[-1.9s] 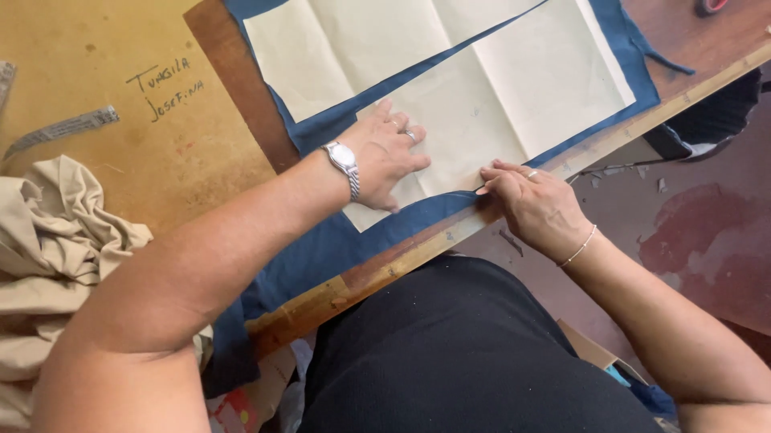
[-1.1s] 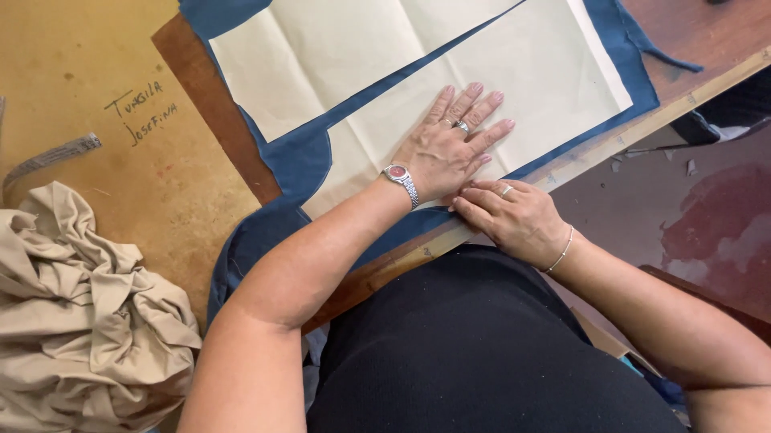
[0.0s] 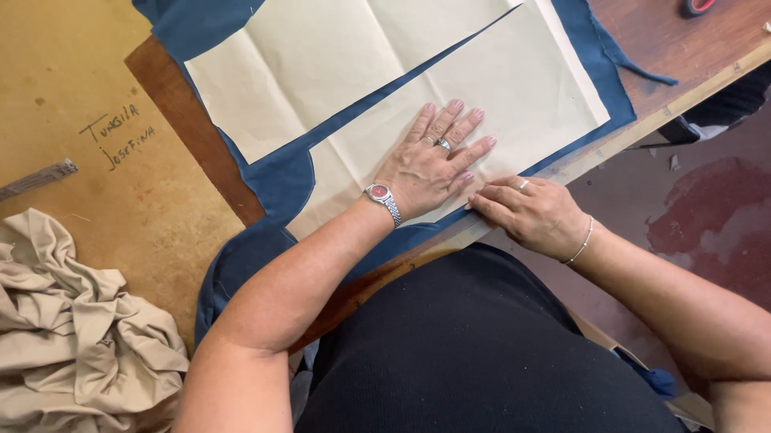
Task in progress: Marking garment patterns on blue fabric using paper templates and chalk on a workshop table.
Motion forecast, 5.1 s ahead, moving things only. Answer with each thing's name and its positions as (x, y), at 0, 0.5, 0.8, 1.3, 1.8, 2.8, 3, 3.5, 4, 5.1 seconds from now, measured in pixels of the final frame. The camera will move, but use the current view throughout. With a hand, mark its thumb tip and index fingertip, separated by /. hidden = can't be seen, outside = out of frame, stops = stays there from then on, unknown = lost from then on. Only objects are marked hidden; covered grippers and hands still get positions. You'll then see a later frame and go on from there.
orange tailor's chalk: (469, 206) (496, 190) (520, 174) (565, 145) (530, 168) (617, 115) (630, 94) (521, 148) (550, 140) (566, 15)
left hand: (473, 176)/(497, 139) (481, 192)/(498, 139) (478, 194)/(499, 144) (478, 193)/(500, 145) (479, 194)/(500, 144) (480, 194)/(500, 144) (481, 194)/(500, 143) (499, 156)/(497, 128) (564, 81)/(555, 54) (572, 107)/(559, 23)
right hand: (486, 224)/(471, 199) (511, 194)/(498, 183) (528, 186)/(521, 168) (588, 141)/(566, 140) (549, 173)/(525, 164) (648, 104)/(620, 107) (645, 85)/(636, 92) (522, 173)/(530, 149) (557, 144)/(555, 142) (571, 23)/(567, 9)

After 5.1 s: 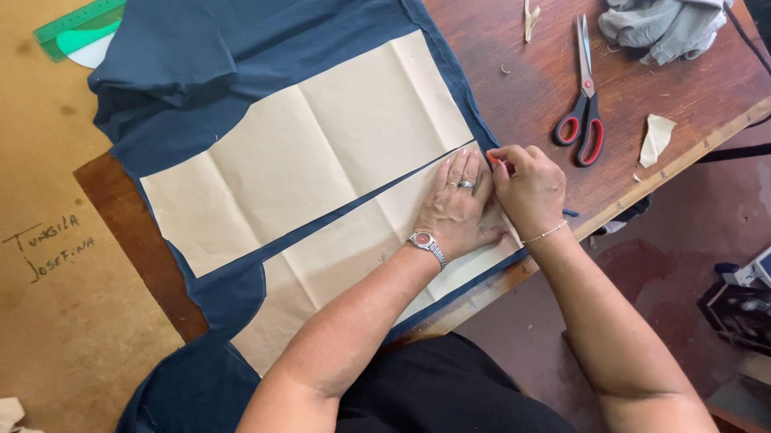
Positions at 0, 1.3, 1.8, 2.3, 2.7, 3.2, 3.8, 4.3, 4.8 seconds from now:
paper pattern with deep curved neckline: (379, 257) (379, 257) (379, 257) (379, 257) (379, 257) (379, 257) (387, 256) (292, 247) outside
orange tailor's chalk: (494, 161) (531, 234) (530, 233) (499, 166) (477, 141) (528, 144) (510, 228) (507, 275) (524, 162)
left hand: (503, 234)/(488, 169) (503, 231)/(487, 173) (507, 237)/(484, 173) (505, 241)/(487, 173) (507, 239)/(487, 172) (518, 239)/(489, 173) (376, 251)/(342, 210) (236, 244)/(237, 233) outside
right hand: (498, 167)/(494, 157) (537, 242)/(533, 234) (530, 235)/(535, 231) (507, 168)/(504, 163) (484, 132)/(476, 138) (532, 148)/(523, 153) (513, 229)/(519, 229) (513, 277)/(508, 265) (521, 189)/(512, 176)

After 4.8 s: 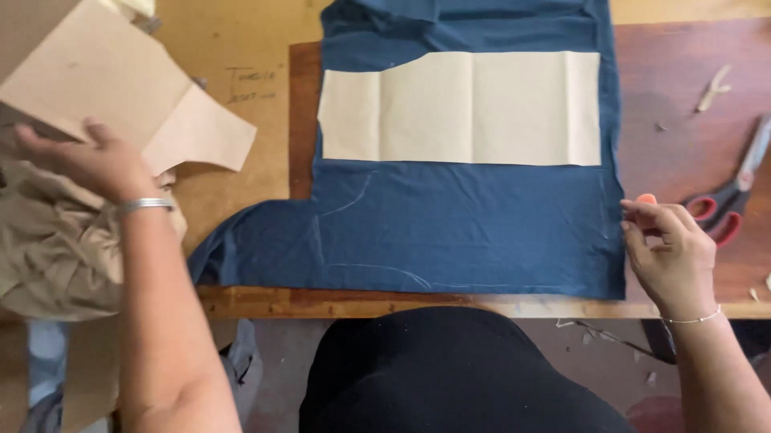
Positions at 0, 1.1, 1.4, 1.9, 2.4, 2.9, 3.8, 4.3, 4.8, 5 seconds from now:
paper pattern with shallow neckline: (460, 111) (460, 111) (460, 111) (460, 111) (457, 99) (460, 109) (471, 115) (472, 122) (470, 121) (464, 118)
orange tailor's chalk: (646, 201) (572, 142) (483, 196) (573, 160) (609, 128) (613, 137) (633, 135) stops
left hand: (98, 130)/(70, 119) (350, 118)/(343, 95) (410, 79)/(401, 43) (387, 125)/(377, 127) (371, 141)/(372, 138) (378, 157)/(383, 158) (334, 151)/(335, 157) (319, 150)/(323, 163) (315, 150)/(322, 162) (282, 123)/(298, 118)
right hand: (628, 226)/(626, 208) (549, 169)/(555, 146) (477, 217)/(471, 197) (558, 175)/(559, 163) (584, 152)/(611, 116) (601, 159)/(616, 121) (603, 163)/(625, 127) (610, 167)/(626, 147) (608, 168)/(625, 134) (608, 164)/(624, 141)

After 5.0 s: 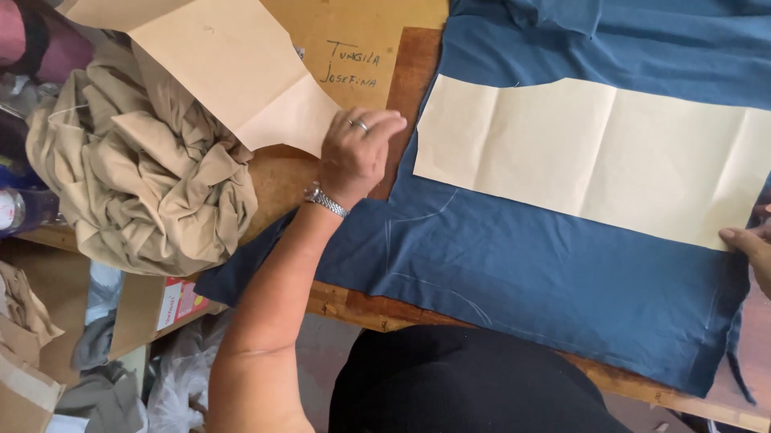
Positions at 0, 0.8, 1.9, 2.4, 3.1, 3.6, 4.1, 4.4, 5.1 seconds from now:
orange tailor's chalk: (766, 210) (764, 211) (767, 103) (672, 11) (470, 75) (444, 72) (463, 79) (480, 83) (536, 87)
left hand: (388, 129)/(407, 127) (489, 160)/(512, 132) (505, 169)/(511, 125) (504, 163)/(509, 119) (504, 161)/(503, 128) (504, 158)/(500, 129) (504, 160)/(500, 127) (505, 162)/(504, 122) (504, 164)/(507, 119)
right hand: (721, 228)/(753, 207) (722, 235)/(764, 196) (693, 126)/(719, 109) (643, 54)/(650, 25) (472, 79)/(464, 75) (458, 79)/(451, 75) (474, 86)/(468, 81) (489, 89)/(483, 85) (549, 90)/(538, 87)

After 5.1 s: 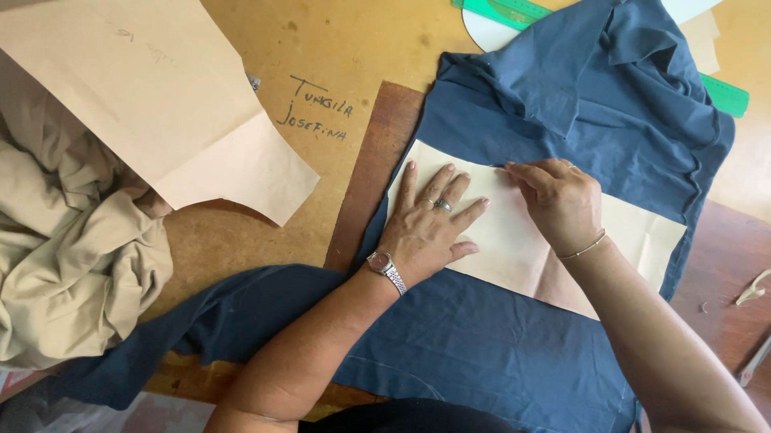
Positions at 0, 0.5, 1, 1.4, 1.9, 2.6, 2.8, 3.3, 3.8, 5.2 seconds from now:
orange tailor's chalk: (510, 170) (525, 169) (470, 173) (385, 187) (385, 192) (397, 177) (403, 163) (494, 198) (543, 206) (563, 184)
left hand: (478, 247)/(484, 201) (477, 247)/(484, 200) (475, 247)/(481, 203) (477, 249)/(461, 222) (474, 247)/(453, 230) (477, 250)/(455, 227) (481, 249)/(473, 213) (479, 248)/(485, 203) (489, 245)/(498, 208) (539, 253)/(547, 208)
right hand: (520, 175)/(512, 171) (537, 167)/(528, 169) (485, 164)/(473, 172) (394, 178)/(393, 182) (394, 187)/(393, 191) (405, 168)/(402, 174) (410, 153)/(405, 161) (504, 197)/(502, 198) (546, 201)/(548, 204) (575, 191)/(566, 181)

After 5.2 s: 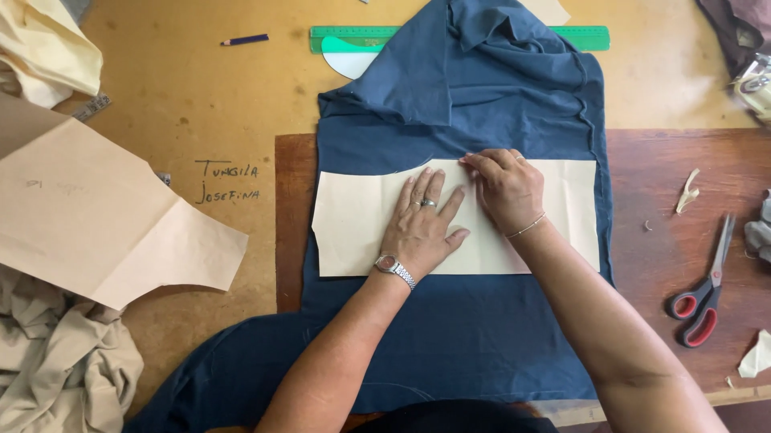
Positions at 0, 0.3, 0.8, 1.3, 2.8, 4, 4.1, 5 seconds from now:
orange tailor's chalk: (465, 162) (498, 162) (551, 160) (608, 154) (550, 181) (388, 274) (358, 262) (333, 239)
left hand: (468, 230)/(461, 188) (468, 230)/(461, 187) (467, 231)/(462, 188) (467, 230)/(464, 189) (467, 231)/(464, 188) (341, 247)/(403, 211) (347, 248)/(404, 211) (357, 252)/(402, 210)
right hand: (479, 165)/(467, 160) (512, 161)/(502, 159) (564, 161)/(556, 161) (616, 163)/(609, 158) (557, 192)/(556, 187) (396, 274)/(393, 268) (365, 270)/(364, 256) (331, 244)/(337, 224)

